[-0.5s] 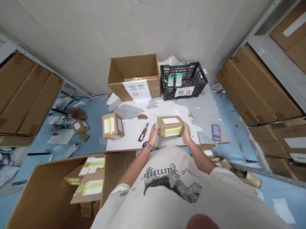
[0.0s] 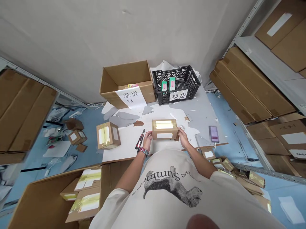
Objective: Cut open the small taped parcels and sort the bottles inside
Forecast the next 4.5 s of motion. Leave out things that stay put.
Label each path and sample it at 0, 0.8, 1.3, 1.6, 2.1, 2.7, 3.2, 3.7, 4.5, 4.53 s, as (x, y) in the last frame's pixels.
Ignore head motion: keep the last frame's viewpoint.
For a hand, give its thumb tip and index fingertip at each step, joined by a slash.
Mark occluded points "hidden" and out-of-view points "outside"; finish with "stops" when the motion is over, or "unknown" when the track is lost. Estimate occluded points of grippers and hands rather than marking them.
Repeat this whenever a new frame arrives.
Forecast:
small cardboard parcel with yellow tape: (165, 130) (159, 129) (163, 122) (165, 130) (165, 127) (164, 126) (165, 127) (162, 131) stops
red and black utility knife: (140, 139) (140, 139) (140, 139) (140, 139) (142, 136) (160, 125) (177, 118) (168, 128) stops
left hand: (153, 137)/(152, 133) (144, 134)/(151, 135) (154, 134)/(151, 129) (152, 132)/(153, 132) (146, 141)/(141, 137) (153, 130)/(156, 132) (162, 134)/(150, 126) (160, 137)/(149, 128) stops
right hand: (177, 133)/(175, 128) (167, 132)/(162, 125) (175, 119)/(174, 116) (175, 126)/(175, 126) (175, 127)/(175, 125) (169, 125)/(169, 123) (176, 121)/(177, 121) (169, 128)/(164, 126) (169, 131)/(167, 130) (170, 131)/(168, 130)

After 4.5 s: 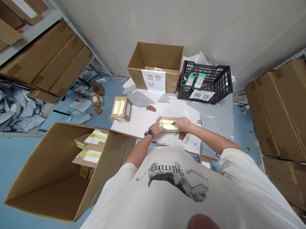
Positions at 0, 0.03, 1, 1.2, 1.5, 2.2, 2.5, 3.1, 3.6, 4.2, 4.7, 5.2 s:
red and black utility knife: (176, 123) (177, 124) (193, 124) (195, 126) (211, 130) (187, 129) (186, 127) (185, 124) (189, 126) (198, 126) (192, 132) (191, 134)
left hand: (166, 130)/(159, 118) (166, 130)/(159, 118) (166, 129)/(159, 118) (165, 129)/(159, 117) (167, 126)/(167, 114) (175, 122)/(177, 117) (175, 121)/(176, 116) (174, 120)/(176, 116) (174, 122)/(177, 119) (175, 117)/(175, 118) (172, 132)/(177, 131) (178, 137)/(178, 131)
right hand: (177, 127)/(175, 125) (178, 127)/(176, 125) (197, 126)/(192, 124) (198, 128)/(192, 124) (211, 134)/(210, 129) (190, 134)/(187, 127) (187, 131)/(185, 124) (187, 129)/(185, 122) (190, 130)/(186, 124) (198, 130)/(196, 124) (192, 135)/(190, 129) (192, 134)/(188, 134)

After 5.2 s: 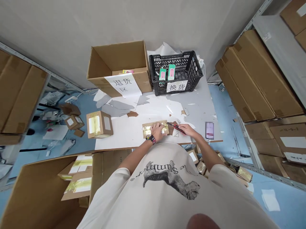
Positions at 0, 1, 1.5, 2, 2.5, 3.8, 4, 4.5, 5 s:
small cardboard parcel with yellow tape: (155, 129) (155, 129) (161, 128) (163, 128) (162, 128) (161, 127) stops
red and black utility knife: (176, 127) (156, 126) (146, 132) (145, 134) (145, 135) (131, 145) (137, 141) (147, 136) (135, 138)
left hand: (167, 134)/(165, 128) (157, 128)/(156, 124) (146, 133)/(146, 132) (143, 135)/(144, 132) (144, 136)/(146, 136) (128, 143)/(131, 141) (136, 144)/(137, 140) (146, 141)/(147, 133) (135, 143)/(135, 136)
right hand: (178, 127)/(175, 127) (160, 132)/(156, 126) (158, 134)/(155, 129) (161, 133)/(159, 133) (160, 133)/(159, 133) (158, 129)/(154, 124) (157, 128)/(153, 123) (155, 125)/(152, 123) (158, 122)/(153, 122)

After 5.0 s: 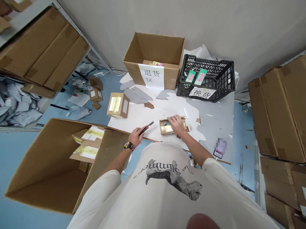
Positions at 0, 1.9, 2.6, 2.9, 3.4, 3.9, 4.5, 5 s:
small cardboard parcel with yellow tape: (173, 126) (174, 133) (175, 120) (175, 118) (175, 118) (175, 118) (173, 121) (173, 120)
red and black utility knife: (145, 128) (150, 124) (152, 121) (144, 121) (159, 107) (190, 120) (174, 118) (172, 118)
left hand: (144, 133)/(146, 126) (162, 129)/(162, 128) (152, 124)/(149, 121) (147, 120)/(147, 122) (158, 111)/(156, 113) (172, 118)/(171, 118) (170, 125)/(165, 113) (171, 124)/(165, 113)
right hand: (172, 121)/(167, 119) (187, 134)/(183, 136) (187, 122)/(186, 123) (189, 126)/(189, 124) (214, 146)/(220, 145) (189, 116)/(184, 119) (174, 121)/(172, 119) (174, 120)/(173, 119)

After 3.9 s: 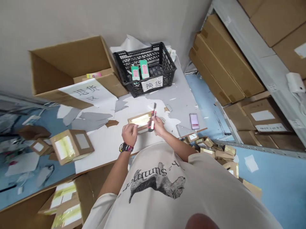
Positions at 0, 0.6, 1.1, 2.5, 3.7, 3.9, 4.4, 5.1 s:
small cardboard parcel with yellow tape: (142, 122) (144, 125) (144, 125) (148, 124) stops
red and black utility knife: (153, 119) (138, 126) (136, 127) (155, 121) (156, 121) (155, 122) (158, 121) (157, 119)
left hand: (138, 126)/(138, 125) (142, 131)/(132, 122) (143, 131)/(132, 123) (144, 131)/(135, 122) (144, 131)/(137, 122) (145, 131)/(137, 122) (148, 128)/(139, 117) (150, 128)/(143, 120)
right hand: (152, 115)/(150, 119) (142, 127)/(141, 126) (142, 126)/(141, 125) (159, 122)/(157, 120) (159, 122)/(157, 120) (159, 123)/(157, 120) (161, 121)/(159, 119) (160, 120)/(158, 118)

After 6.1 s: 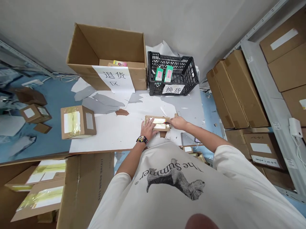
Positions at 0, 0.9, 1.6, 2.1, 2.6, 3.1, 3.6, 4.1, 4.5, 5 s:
red and black utility knife: (168, 123) (176, 124) (173, 123) (173, 123) (174, 126) (183, 126) (177, 125) (173, 125) (172, 126) (188, 127)
left hand: (158, 131)/(158, 126) (158, 132)/(158, 126) (158, 131)/(158, 127) (158, 131)/(158, 127) (158, 132)/(159, 126) (164, 134)/(168, 128) (165, 133)/(168, 129) (166, 132)/(168, 129) (166, 132)/(168, 129) (166, 129)/(168, 126)
right hand: (171, 123)/(169, 122) (182, 125)/(178, 124) (177, 125)/(173, 123) (176, 125)/(173, 124) (179, 128)/(176, 126) (186, 128)/(184, 125) (181, 127)/(177, 126) (180, 128)/(178, 128) (179, 130)/(177, 130) (190, 130)/(189, 128)

